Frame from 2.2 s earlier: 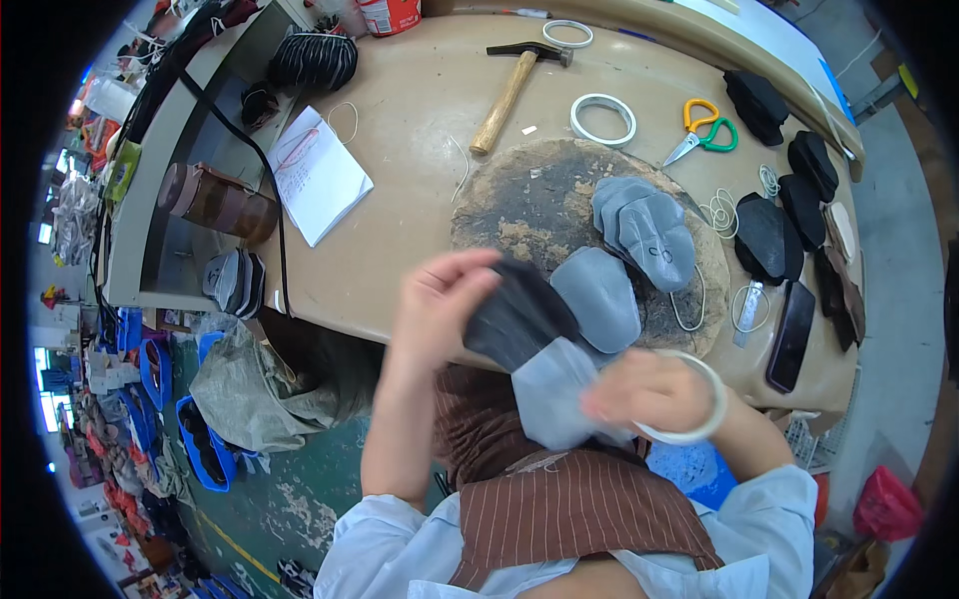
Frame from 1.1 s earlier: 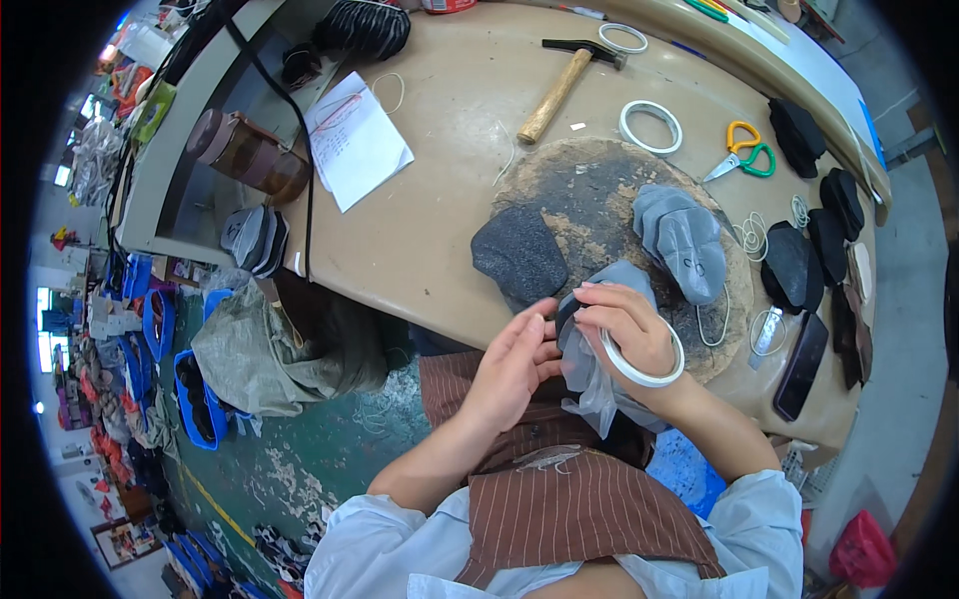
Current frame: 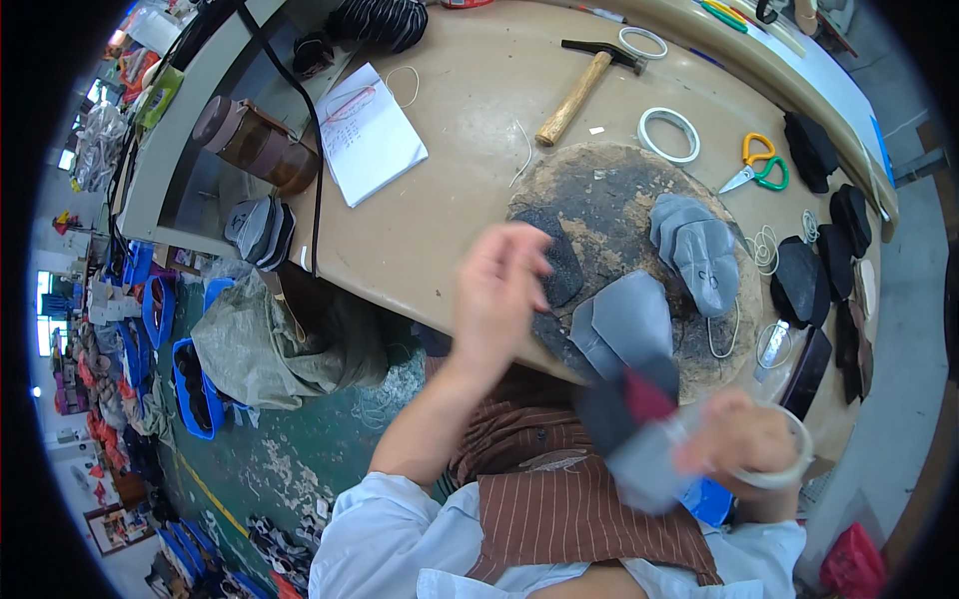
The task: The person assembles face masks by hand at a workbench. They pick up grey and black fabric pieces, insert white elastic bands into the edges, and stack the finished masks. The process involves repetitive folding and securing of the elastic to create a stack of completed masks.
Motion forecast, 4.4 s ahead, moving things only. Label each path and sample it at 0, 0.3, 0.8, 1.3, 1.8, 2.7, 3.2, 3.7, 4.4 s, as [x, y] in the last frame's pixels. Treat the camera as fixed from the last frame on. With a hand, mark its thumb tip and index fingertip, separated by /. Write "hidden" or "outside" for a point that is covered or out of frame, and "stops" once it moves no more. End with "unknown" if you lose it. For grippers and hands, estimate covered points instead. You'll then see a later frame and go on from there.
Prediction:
white tape roll: [770, 446] [741, 385] [728, 355] [763, 364] [797, 372] [721, 326] [773, 332] [716, 376] [766, 447]
bunch of translucent sheets on tape: [659, 461] [672, 416] [676, 393] [734, 384] [751, 437] [701, 433] [716, 423] [699, 440] [675, 461]
pair of black and maroon fabric pieces: [626, 404] [635, 399] [646, 391] [587, 467] [638, 422] [623, 411] [625, 431] [625, 431] [543, 254]
left hand: [532, 240]/[547, 241] [582, 295]/[587, 305] [608, 397]/[610, 346] [591, 455]/[605, 438] [606, 427]/[619, 412] [610, 364]/[624, 375] [601, 427]/[627, 423] [587, 447]/[616, 449] [572, 332]/[561, 262]
right hand: [694, 476]/[700, 474] [689, 375]/[704, 379] [690, 354]/[708, 350] [778, 352]/[772, 327] [818, 400]/[790, 395] [648, 387]/[679, 368] [708, 371]/[737, 355] [645, 393]/[664, 391] [731, 511]/[713, 515]

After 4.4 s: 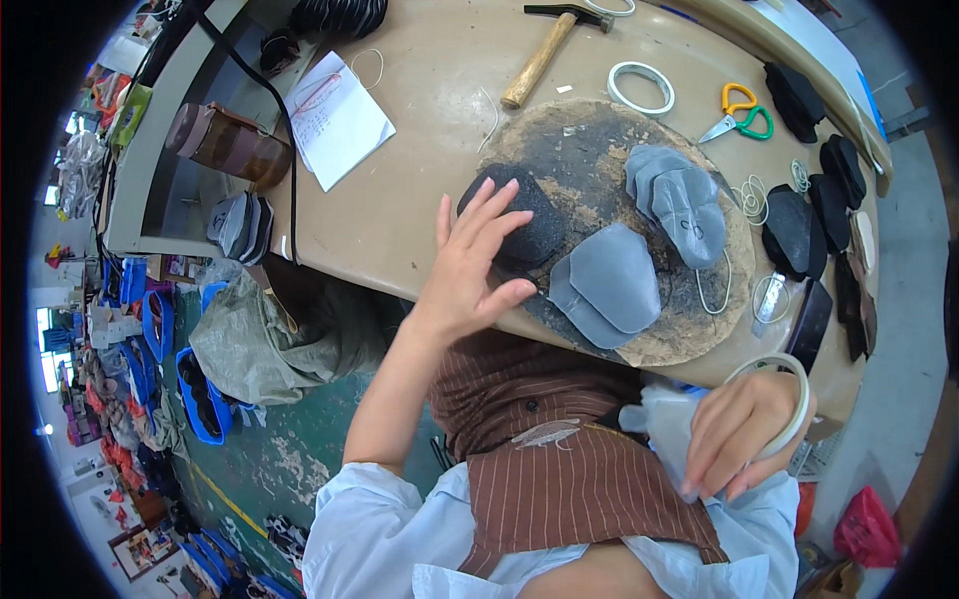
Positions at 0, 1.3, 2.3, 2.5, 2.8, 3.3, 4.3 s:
white tape roll: [766, 406] [747, 381] [649, 333] [646, 335] [646, 340] [644, 333] [732, 387]
bunch of translucent sheets on tape: [667, 424] [641, 379] [606, 367] [607, 371] [604, 367] [604, 371] [639, 383]
black fabric piece: hidden [537, 222] [508, 209] [508, 209] [508, 209] [508, 209] hidden
black and maroon fabric piece: hidden hidden [570, 318] [571, 318] [573, 313] [577, 318] [508, 207]
left hand: [550, 292]/[533, 222] [492, 182]/[509, 176] [556, 312]/[553, 285] [564, 286]/[582, 285] [565, 287]/[584, 297] [571, 293]/[574, 320] [494, 175]/[463, 145]
right hand: [731, 478]/[712, 483] [678, 373]/[689, 370] [595, 316]/[590, 298] [591, 324]/[581, 311] [586, 332]/[588, 321] [585, 323]/[580, 316] [666, 387]/[670, 367]

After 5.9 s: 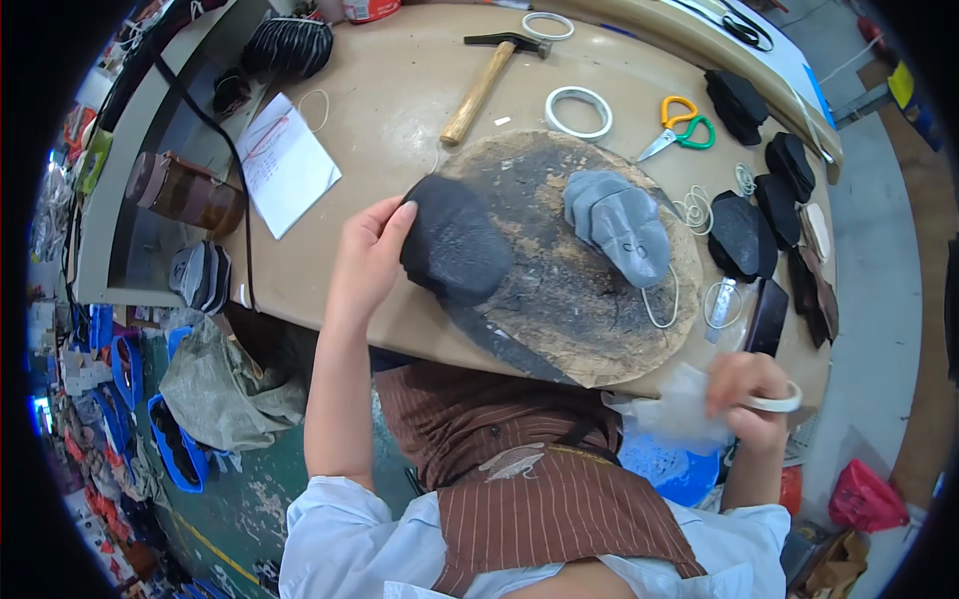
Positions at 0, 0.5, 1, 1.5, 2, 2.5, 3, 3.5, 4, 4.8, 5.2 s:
white tape roll: [770, 397] [580, 266] [771, 296] [795, 214] [755, 326] [805, 296] [737, 263] [670, 282] [675, 351] [645, 215] [659, 320]
bunch of translucent sheets on tape: [671, 409] [581, 366] [688, 355] [718, 305] [725, 375] [745, 350] [666, 355] [639, 360] [615, 360] [628, 333] [617, 366]
stack of black and maroon fabric pieces: [454, 240] [412, 249] [672, 226] [738, 152] [746, 157] stops
stack of black and maroon fabric pieces: hidden hidden hidden hidden hidden hidden hidden hidden [599, 287] [521, 236] [521, 236]
left hand: [417, 213]/[424, 204] [404, 252]/[401, 225] [588, 307]/[593, 214] [520, 310]/[525, 276] [573, 289]/[580, 250] [557, 287]/[559, 248] [671, 343]/[664, 337] [617, 298]/[607, 260] [578, 278]/[589, 277] [612, 255]/[596, 241] [578, 292]/[568, 266]
right hand: [719, 424]/[729, 413] [492, 298]/[525, 288] [707, 260]/[743, 258] [762, 171]/[771, 187] [734, 289]/[749, 291] [777, 257]/[791, 270] [677, 245]/[671, 224] [616, 259]/[622, 249] [614, 346]/[629, 338] [597, 204]/[598, 192] [602, 300]/[611, 290]

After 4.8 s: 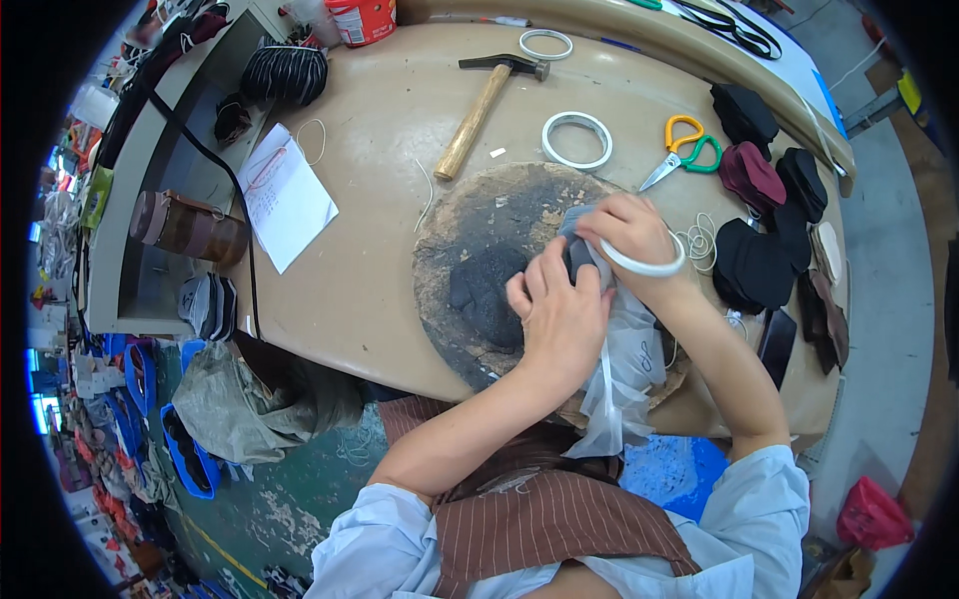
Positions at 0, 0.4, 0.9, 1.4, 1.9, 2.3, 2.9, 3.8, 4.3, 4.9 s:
white tape roll: [641, 252] [653, 362] [634, 372] [653, 391] [730, 435] [654, 297] [655, 381] [760, 402] [658, 283] [650, 380]
bunch of translucent sheets on tape: [622, 374] [609, 409] [597, 425] [605, 412] [649, 457] [637, 401] [615, 425] [652, 428] [633, 393] [609, 417]
black fabric piece: hidden [591, 326] [566, 366] [573, 359] [492, 286] [491, 285] [491, 285] hidden hidden hidden
black fabric piece: hidden hidden [624, 324] [624, 324] [624, 324] [599, 316] [605, 359] [527, 309] [488, 285] [488, 285]
black fabric piece: hidden hidden hidden hidden hidden hidden hidden hidden [595, 275] [574, 347]
left hand: [608, 294]/[591, 280] [569, 337]/[561, 307] [563, 365]/[584, 354] [559, 352]/[572, 352] [473, 253]/[473, 242] [612, 351]/[596, 339] [583, 335]/[599, 327] [522, 257]/[512, 224] [617, 315]/[598, 303] [559, 328]/[578, 342]
right hand: [592, 242]/[593, 229] [596, 341]/[604, 334] [576, 373]/[576, 367] [593, 384]/[612, 388] [678, 466]/[679, 448] [604, 290]/[600, 276] [599, 363]/[598, 364] [676, 406]/[667, 386] [604, 267]/[610, 257] [589, 378]/[590, 378]

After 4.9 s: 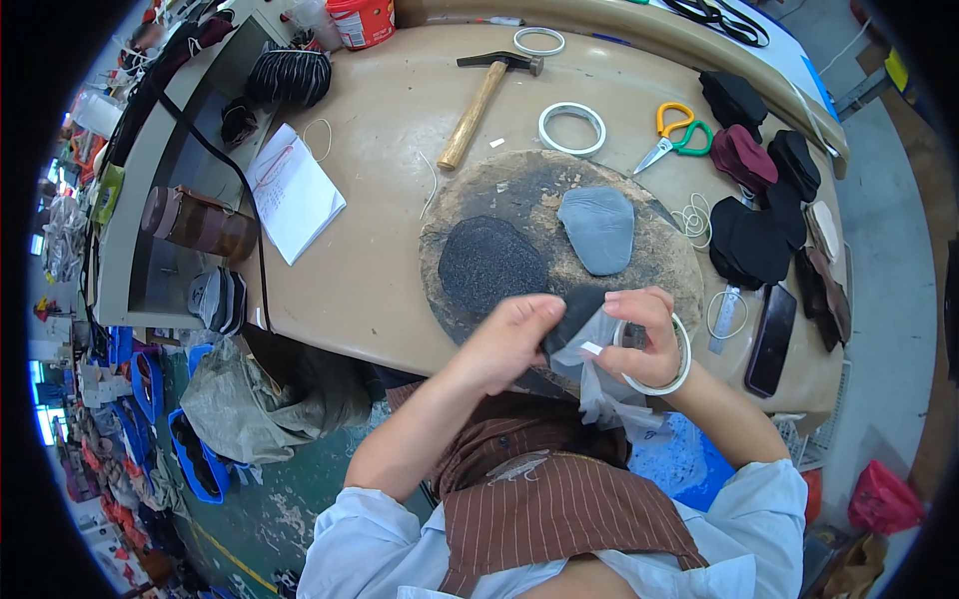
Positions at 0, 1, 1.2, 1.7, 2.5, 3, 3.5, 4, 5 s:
white tape roll: [653, 352] [623, 186] [634, 233] [654, 248] [745, 264] [648, 196] stops
bunch of translucent sheets on tape: [614, 389] [622, 337] [624, 340] [627, 345] [695, 374] [666, 347] stops
stack of black and maroon fabric pieces: [491, 270] [491, 270] [491, 270] [491, 270] [491, 270] [516, 253] [608, 124] [659, 63] [663, 71]
black fabric piece: hidden hidden [577, 222] [607, 206] [471, 259] hidden hidden hidden hidden
thick bundle of black and grey fabric pieces: [289, 76] [289, 76] [289, 76] [289, 76] [289, 76] [289, 76] [289, 76] [289, 76] [502, 254]
white binding string: hidden hidden hidden hidden hidden hidden hidden [287, 43] [519, 232]
left hand: [562, 303]/[581, 318] [593, 249]/[581, 242] [581, 256]/[573, 245] [601, 199]/[592, 206] [426, 239]/[430, 233] [510, 278]/[451, 236] [536, 303]/[458, 252] [360, 144]/[290, 117] [475, 328]/[508, 345]
right hand: [593, 353]/[594, 350] [574, 191]/[574, 183] [582, 216]/[581, 207] [605, 231]/[612, 206] [704, 249]/[687, 263] [493, 233]/[526, 228] [595, 145]/[596, 97] [666, 92]/[677, 63] [767, 309]/[767, 280]

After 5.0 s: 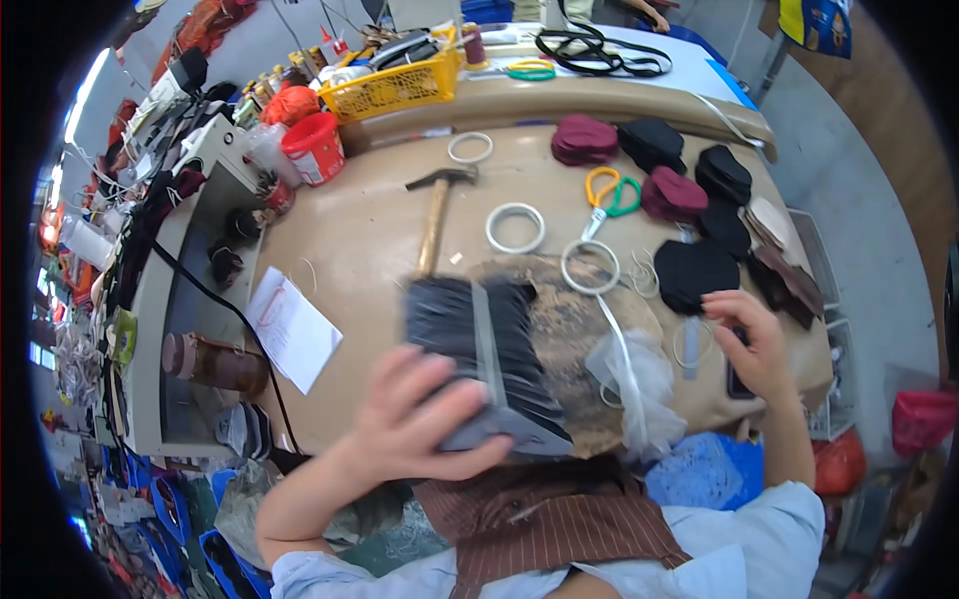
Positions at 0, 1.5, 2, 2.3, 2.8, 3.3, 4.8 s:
thick bundle of black and grey fabric pieces: [479, 359] [504, 364] [510, 361] [508, 356] [512, 351] [517, 324] [522, 324]
scissors with yellow and green handles: [605, 202] [708, 385] [576, 442] [624, 267] [577, 245] stops
white binding string: [485, 344] [503, 391] stops
left hand: [471, 422]/[496, 431] [499, 434]/[454, 420] [504, 430]/[458, 414] [504, 428]/[454, 411] [515, 430]/[468, 382] [576, 422]/[514, 372] [502, 429]/[494, 405]
right hand: [717, 333]/[710, 309] [679, 366]/[634, 355] [597, 455]/[564, 418] [612, 289]/[606, 239] [566, 305]/[564, 270] [549, 338]/[540, 278] [555, 411]/[549, 389]

